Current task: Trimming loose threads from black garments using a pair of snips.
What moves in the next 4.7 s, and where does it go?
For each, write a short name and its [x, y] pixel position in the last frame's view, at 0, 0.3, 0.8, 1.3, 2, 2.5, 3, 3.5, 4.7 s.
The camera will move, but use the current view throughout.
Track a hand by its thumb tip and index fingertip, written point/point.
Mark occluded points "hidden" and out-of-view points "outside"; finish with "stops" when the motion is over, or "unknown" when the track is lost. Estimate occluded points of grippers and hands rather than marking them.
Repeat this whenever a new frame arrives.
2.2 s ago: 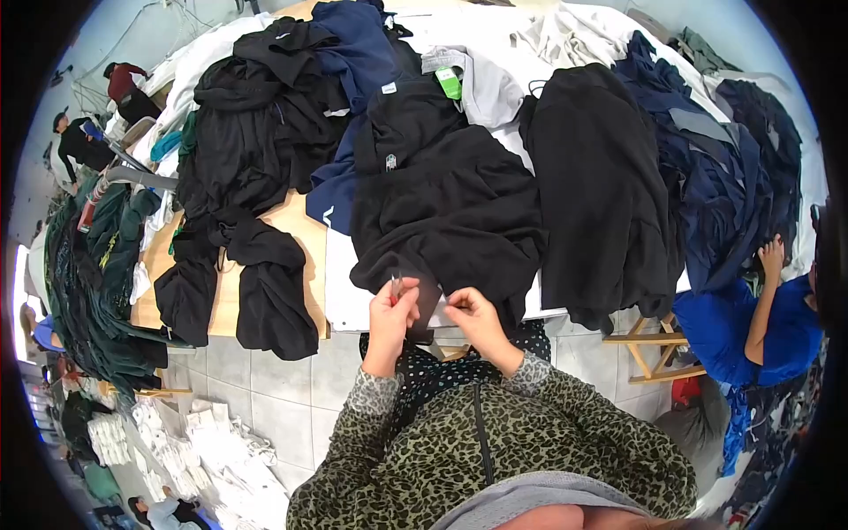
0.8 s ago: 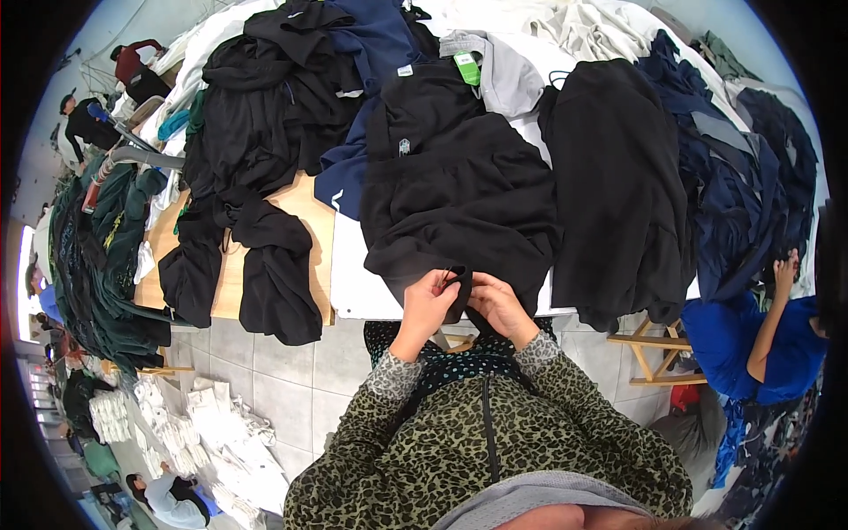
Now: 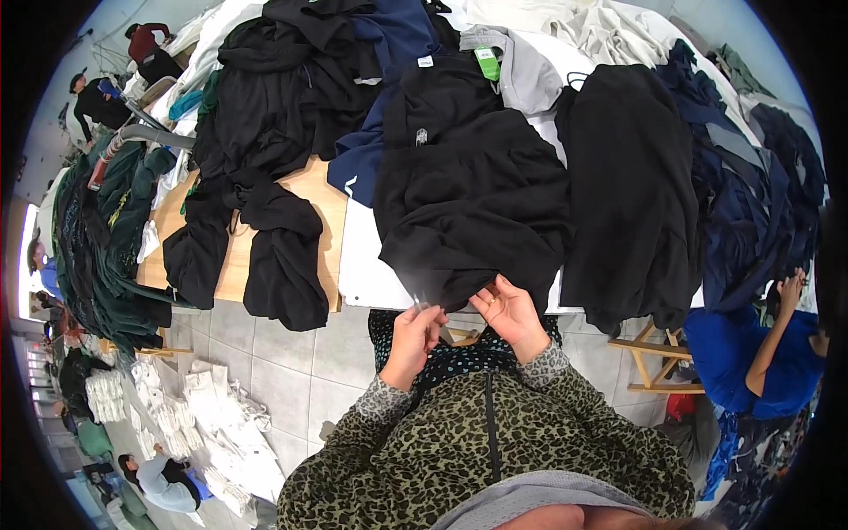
small metal thread snips: [420, 305] [404, 302] [423, 295] [424, 312] [378, 267] [395, 276] [393, 278] [328, 295] hidden
plain black sweatpants: [473, 212] [476, 212] [476, 216] [475, 213] [479, 221] [480, 220] [477, 223] [470, 224] [504, 242]
left hand: [436, 307]/[440, 312] [424, 297]/[419, 289] [447, 296]/[446, 286] [443, 314]/[446, 303] [397, 270]/[396, 267] [402, 266]/[416, 267] [396, 268]/[412, 267] [345, 301]/[346, 297] [480, 286]/[481, 265]
right hand: [499, 274]/[492, 273] [500, 274]/[492, 274] [490, 300]/[481, 299] [511, 276]/[494, 280] [539, 267]/[523, 261] [550, 265]/[531, 258] [534, 271]/[514, 265] [525, 302]/[537, 273] [526, 282]/[522, 281]

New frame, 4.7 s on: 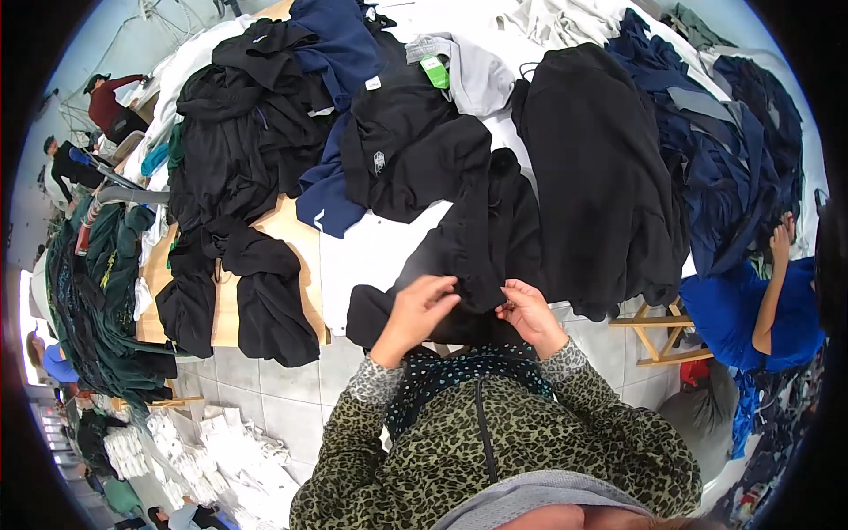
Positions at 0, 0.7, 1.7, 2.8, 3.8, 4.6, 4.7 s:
small metal thread snips: hidden hidden [454, 301] [418, 302] [332, 307] [388, 360] [377, 355]
plain black sweatpants: [474, 252] [474, 255] [485, 311] [480, 308] [470, 323] [453, 291] [450, 288]
left hand: [456, 300]/[454, 279] [445, 313]/[445, 304] [470, 315]/[482, 319] [424, 309]/[419, 304] [357, 310]/[322, 309] [470, 367]/[391, 297] [463, 359]/[383, 305]
right hand: [504, 287]/[500, 286] [480, 284]/[488, 285] [531, 351]/[517, 327] [532, 334]/[532, 319] [607, 334]/[616, 310] [463, 347]/[500, 256] [461, 359]/[491, 255]

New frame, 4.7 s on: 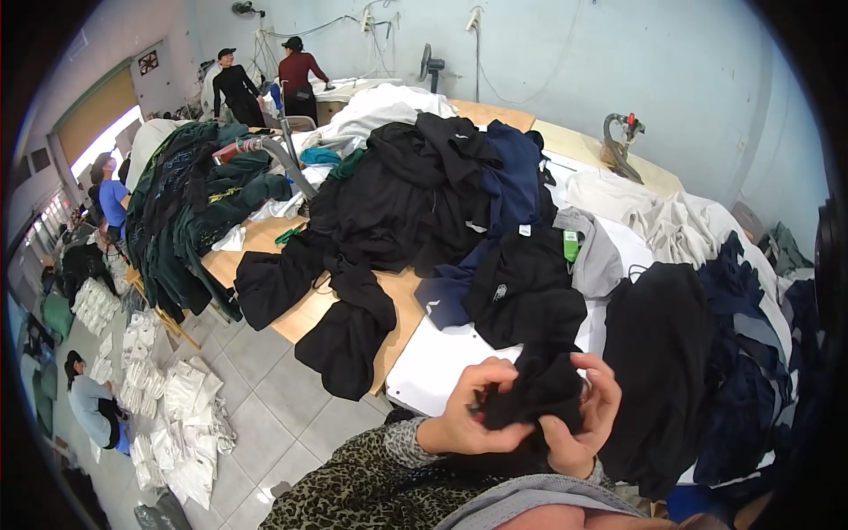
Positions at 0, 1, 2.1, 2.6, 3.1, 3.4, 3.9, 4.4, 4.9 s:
small metal thread snips: [476, 403] [427, 353] [447, 363] [446, 359] [444, 361] [445, 358] [416, 361] [418, 360] [413, 343]
plain black sweatpants: [537, 388] [758, 361] [636, 344] stops
black sweatpants with grey emblem: [527, 290] [527, 290] [532, 289] [528, 288] [615, 349] [639, 374] [582, 299] [509, 329] [502, 323]
left hand: [523, 434]/[508, 371] [431, 357]/[429, 347] [447, 368]/[442, 363] [445, 365]/[440, 361] [443, 367]/[439, 361] [445, 362]/[442, 356] [420, 357]/[419, 352] [424, 356]/[423, 351] [421, 343]/[416, 332]
right hand: [525, 431]/[584, 368] [769, 299]/[786, 292] [474, 300]/[494, 299] [514, 283]/[517, 278] [743, 316]/[750, 290] [697, 282]/[701, 263] [670, 311]/[674, 287] [535, 403]/[546, 389] [513, 380]/[532, 357]

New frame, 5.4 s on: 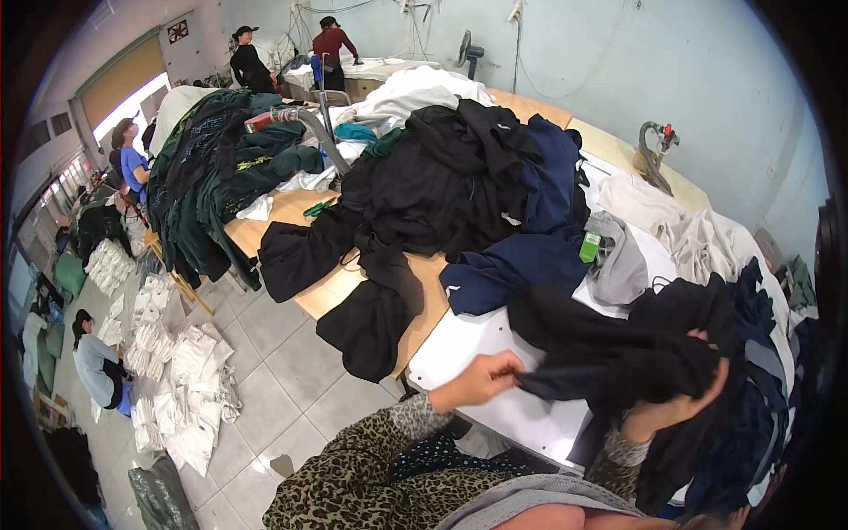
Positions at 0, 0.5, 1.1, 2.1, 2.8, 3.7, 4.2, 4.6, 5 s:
small metal thread snips: [444, 339] [451, 352] [420, 355] [448, 393] [456, 378] [410, 355] [417, 361] [493, 401] [485, 395]
black sweatpants with grey emblem: [610, 351] [527, 364] [539, 345] [548, 366] [549, 365] [537, 367] [535, 366] [538, 370] [542, 367]
left hand: [519, 379]/[521, 373] [473, 355]/[468, 352] [442, 360]/[443, 354] [466, 402]/[469, 392] [472, 381]/[474, 377] [427, 357]/[426, 358] [434, 359]/[432, 353] [506, 402]/[502, 390] [504, 402]/[507, 401]
right hand: [698, 381]/[723, 357] [527, 313]/[532, 291] [566, 385]/[583, 360] [521, 397]/[517, 384] [515, 398]/[514, 384] [589, 381]/[588, 378] [588, 381]/[591, 377] [526, 398]/[510, 395] [535, 411]/[556, 396]

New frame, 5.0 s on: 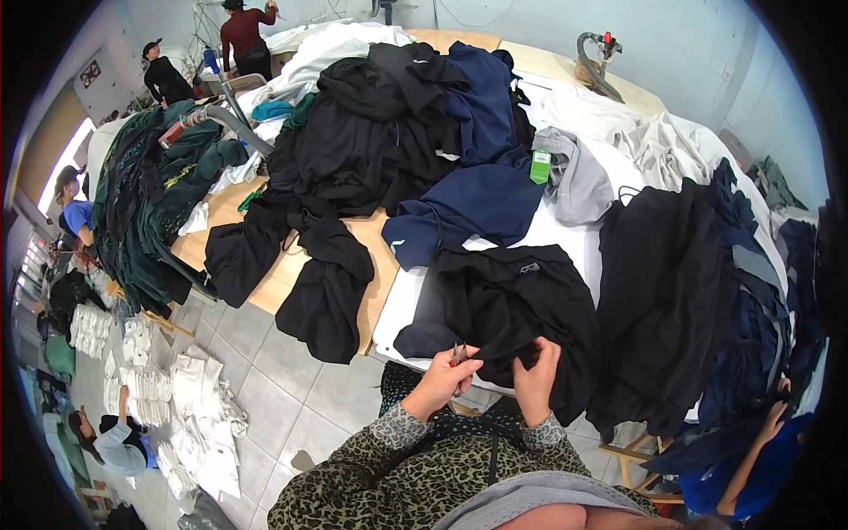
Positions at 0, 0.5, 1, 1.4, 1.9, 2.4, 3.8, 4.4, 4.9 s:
small metal thread snips: [458, 355] [435, 341] [409, 362] [407, 359] hidden hidden hidden hidden hidden
black sweatpants with grey emblem: [514, 311] [508, 314] [506, 311] [506, 314] [509, 312] [507, 310] [441, 315] [217, 212] [250, 242]
left hand: [480, 359]/[483, 356] [458, 345]/[459, 343] [421, 354]/[418, 347] [418, 351]/[414, 344] [477, 373]/[475, 354] [476, 373]/[473, 355] [445, 341]/[404, 295] [196, 187]/[165, 188] [363, 281]/[338, 259]
right hand: [517, 358]/[537, 339] [546, 359]/[541, 354] [562, 372]/[567, 356] [555, 364]/[563, 350] [532, 348]/[531, 340] [544, 343]/[552, 327] [435, 358]/[428, 327] [485, 325]/[500, 302] [489, 326]/[497, 308]

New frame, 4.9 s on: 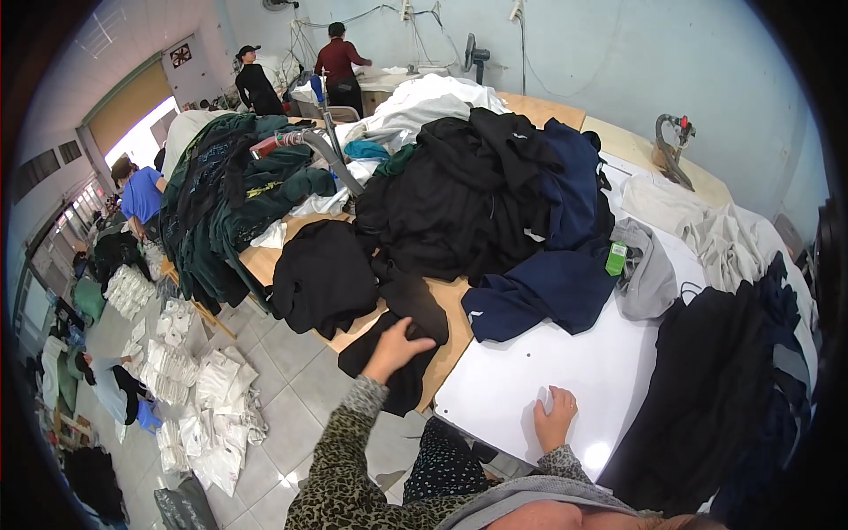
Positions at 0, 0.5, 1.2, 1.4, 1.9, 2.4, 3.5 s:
small metal thread snips: hidden hidden hidden [425, 386] [423, 391] [444, 393] [433, 393]
black sweatpants with white logo: [400, 342] [478, 380] [529, 386] [526, 378] [528, 385] [535, 385] [534, 386]
left hand: [431, 343]/[409, 317] [476, 394]/[479, 362] [470, 354]/[454, 329] [442, 389]/[433, 375] [443, 398]/[440, 383] [466, 401]/[467, 389] [456, 391]/[453, 384]
right hand: [540, 405]/[551, 389] [535, 406]/[541, 395] [624, 395]/[652, 376] [601, 430]/[617, 419] [496, 448]/[501, 437] [560, 413]/[552, 415] [547, 450]/[548, 440]

